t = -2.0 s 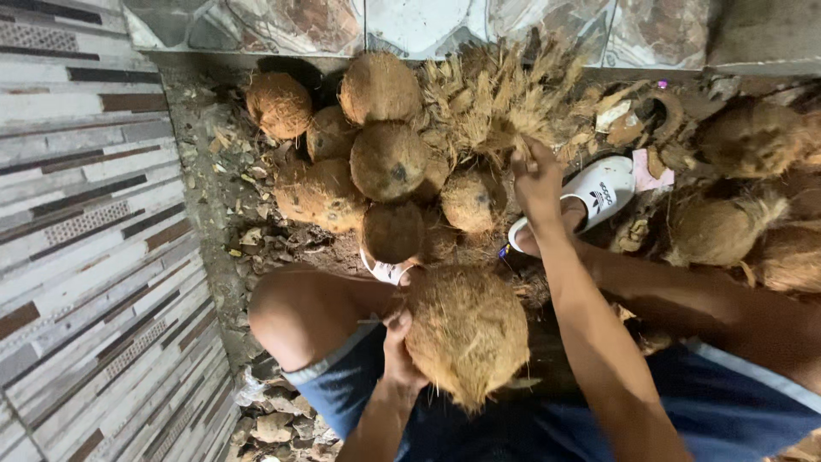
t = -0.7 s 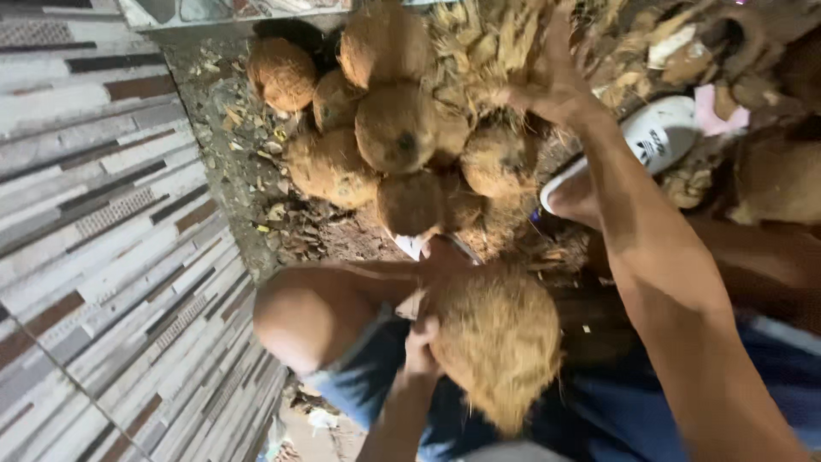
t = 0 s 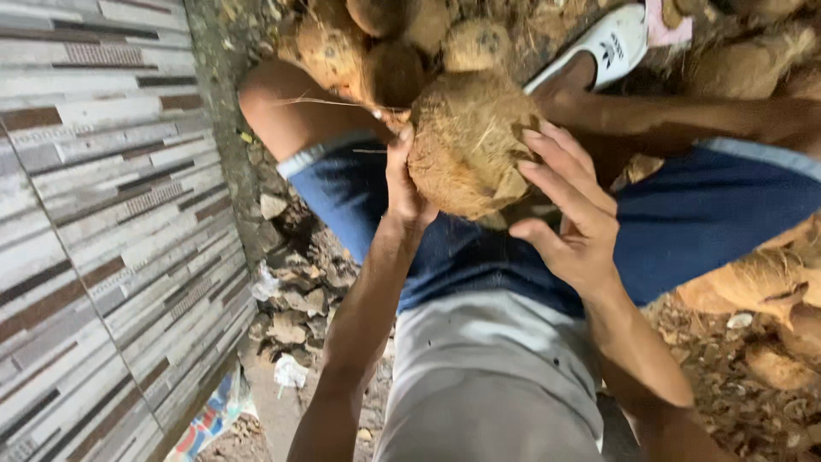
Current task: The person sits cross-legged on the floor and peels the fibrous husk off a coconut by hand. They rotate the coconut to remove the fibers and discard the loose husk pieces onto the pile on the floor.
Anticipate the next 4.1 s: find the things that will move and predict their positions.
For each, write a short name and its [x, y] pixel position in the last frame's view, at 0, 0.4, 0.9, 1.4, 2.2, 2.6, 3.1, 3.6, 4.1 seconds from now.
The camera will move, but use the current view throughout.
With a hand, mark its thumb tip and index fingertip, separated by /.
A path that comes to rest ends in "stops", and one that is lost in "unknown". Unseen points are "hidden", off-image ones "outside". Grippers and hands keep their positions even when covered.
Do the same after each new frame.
fibrous brown coconut: [472, 144] [506, 176] [505, 195] [498, 190] [499, 189] [499, 185] [493, 168] [517, 169] [526, 167]
left hand: [411, 128]/[433, 107] [432, 159]/[458, 124] [440, 171]/[474, 165] [444, 168]/[461, 158] [444, 164]/[464, 158] [438, 164]/[459, 158] [430, 168]/[444, 149] [444, 188]/[443, 145] [493, 178]/[455, 133]
right hand: [510, 233]/[525, 163] [518, 239]/[560, 205] [525, 256]/[551, 220] [518, 251]/[548, 221] [529, 251]/[553, 229] [529, 237]/[551, 215] [593, 206]/[542, 184] [626, 196]/[576, 199] [582, 223]/[537, 219]

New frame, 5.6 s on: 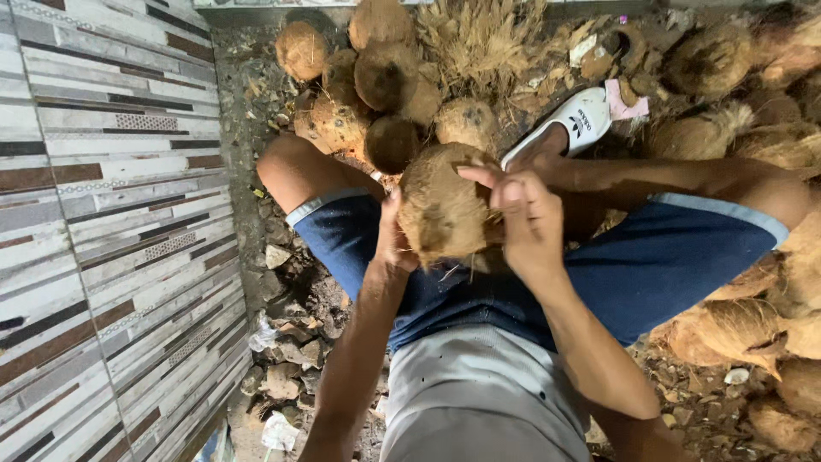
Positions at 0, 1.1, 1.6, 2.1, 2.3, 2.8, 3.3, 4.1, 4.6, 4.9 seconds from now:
fibrous brown coconut: [449, 203] [436, 209] [440, 241] [435, 182] [441, 178] [447, 162] [504, 192] [499, 217] [491, 212] [475, 219]
tuft of coconut husk: [495, 223] [493, 55] hidden hidden hidden hidden hidden hidden hidden hidden
left hand: [395, 183]/[433, 176] [379, 193]/[410, 192] [389, 237]/[396, 232] [379, 167]/[408, 157] [391, 168]/[406, 163] [399, 153]/[419, 144] [370, 181]/[442, 164] [453, 209]/[475, 196] [435, 195]/[448, 169] [430, 203]/[442, 189]
right hand: [519, 180]/[498, 209] [495, 73]/[497, 64] [456, 82]/[499, 20] [458, 84]/[480, 21] [472, 40]/outside [435, 253]/[475, 141] [479, 254]/[546, 172] [499, 243]/[515, 183] [478, 271]/[487, 266] [540, 254]/[521, 236]

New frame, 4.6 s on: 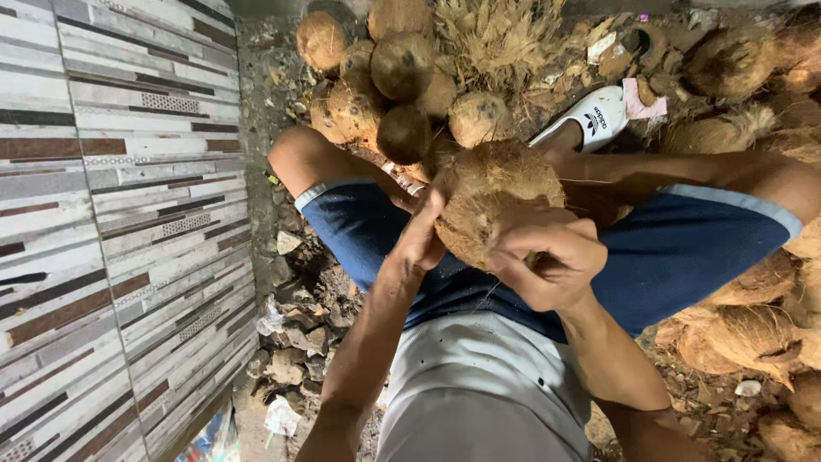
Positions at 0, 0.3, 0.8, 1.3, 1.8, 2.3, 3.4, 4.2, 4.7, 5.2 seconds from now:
fibrous brown coconut: [498, 203] [482, 210] [477, 206] [476, 209] [475, 208] [483, 200] [481, 196] [474, 197] [471, 199] [474, 190]
left hand: [442, 185]/[457, 163] [437, 195]/[451, 184] [432, 190]/[441, 179] [434, 195]/[445, 184] [433, 192]/[450, 187] [433, 183]/[455, 178] [431, 187]/[448, 177] [428, 186]/[443, 178] stops
right hand: [482, 256]/[490, 251] [544, 241]/[526, 225] [487, 243]/[505, 217] [499, 247]/[493, 231] [495, 247]/[498, 207] [517, 201]/[507, 185] [503, 220]/[527, 202] [494, 218]/[516, 211] [497, 219]/[506, 217] [513, 182]/[507, 186]

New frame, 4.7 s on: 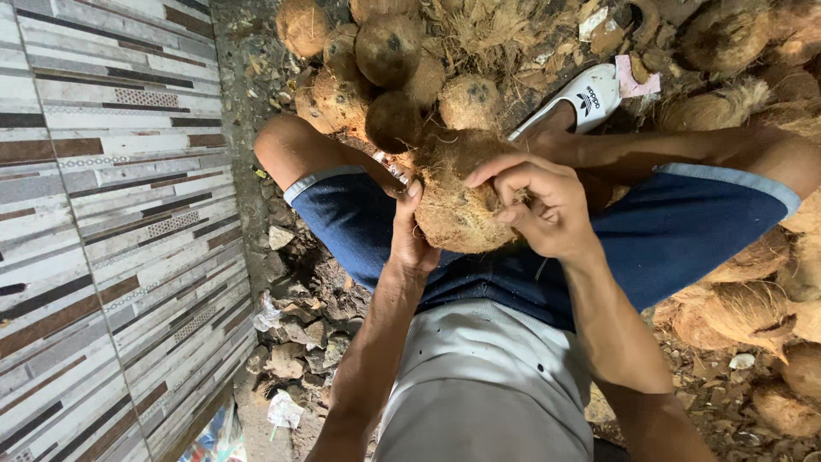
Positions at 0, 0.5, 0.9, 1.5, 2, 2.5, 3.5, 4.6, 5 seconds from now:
fibrous brown coconut: [467, 190] [470, 181] [461, 174] [449, 174] [443, 166] [447, 186] [456, 184] [429, 163] [438, 168]
tuft of coconut husk: hidden hidden hidden hidden hidden hidden [507, 174] [527, 103] [506, 43]
left hand: [418, 175]/[437, 165] [420, 175]/[436, 163] [414, 172]/[426, 156] [395, 174]/[410, 149] [397, 183]/[402, 146] [378, 196]/[412, 162] [395, 175]/[432, 159] [372, 156]/[401, 144] [384, 160]/[413, 153]
right hand: [494, 212]/[504, 210] [510, 173]/[504, 177] [510, 152]/[486, 149] [500, 151]/[478, 150] [515, 137]/[491, 164] [534, 215]/[491, 239] [530, 158]/[505, 178] [504, 108]/[529, 97] [508, 60]/[510, 48]

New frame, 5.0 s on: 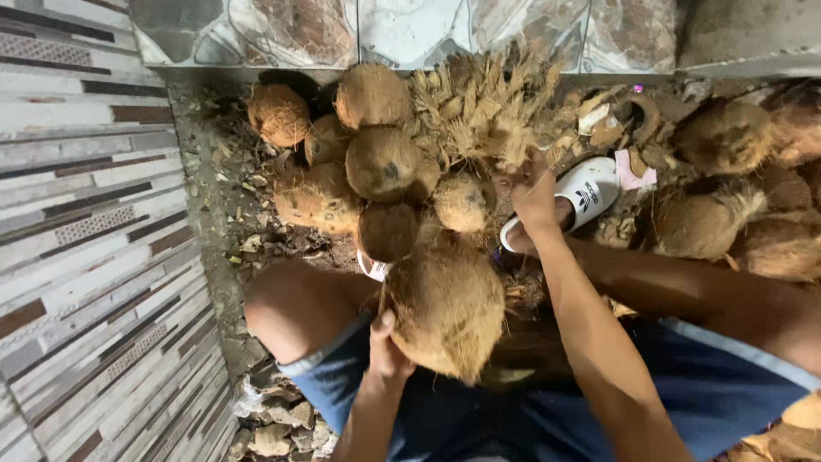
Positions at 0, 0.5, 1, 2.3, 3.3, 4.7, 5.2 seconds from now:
fibrous brown coconut: [444, 309] [444, 322] [450, 316] [496, 380] [494, 403] stops
left hand: [386, 313]/[414, 279] [390, 330]/[409, 296] [401, 318]/[413, 278] [448, 386]/[440, 311] [444, 371]/[444, 319] stops
right hand: [512, 173]/[514, 161] [476, 123]/[503, 84] [457, 133]/[481, 112] outside/[562, 362] outside [557, 458]/[549, 447] outside

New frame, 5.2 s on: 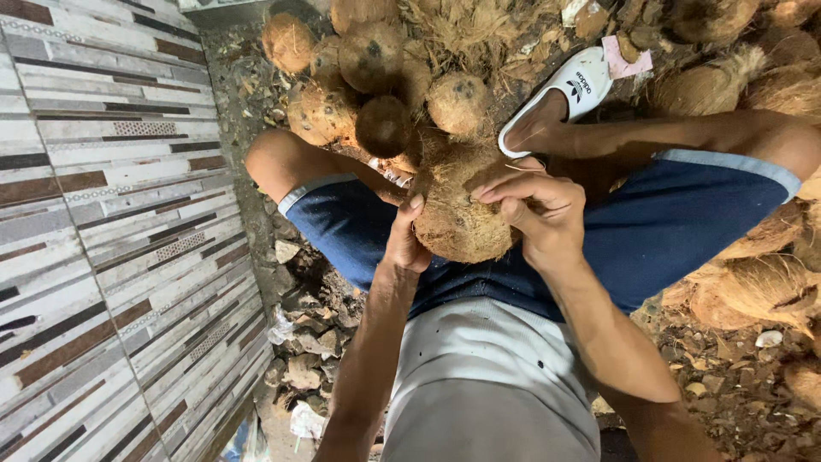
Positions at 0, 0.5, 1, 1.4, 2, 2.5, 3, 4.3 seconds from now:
fibrous brown coconut: [466, 203] [466, 205] [464, 200] [466, 198] [460, 188] [448, 183] [447, 186] [431, 198]
tuft of coconut husk: hidden hidden hidden hidden hidden hidden [502, 207] [649, 119]
left hand: [423, 196]/[435, 181] [421, 195]/[436, 183] [421, 188]/[434, 177] [421, 187]/[435, 177] [425, 186]/[427, 164] [413, 195]/[405, 161] [423, 210]/[379, 146] [340, 196]/[399, 159]
right hand: [498, 204]/[489, 205] [489, 219]/[494, 212] [472, 213]/[493, 207] [494, 192]/[504, 198] [514, 161]/[486, 181] [499, 165]/[475, 182] [538, 163]/[500, 198] [673, 93]/[632, 127]

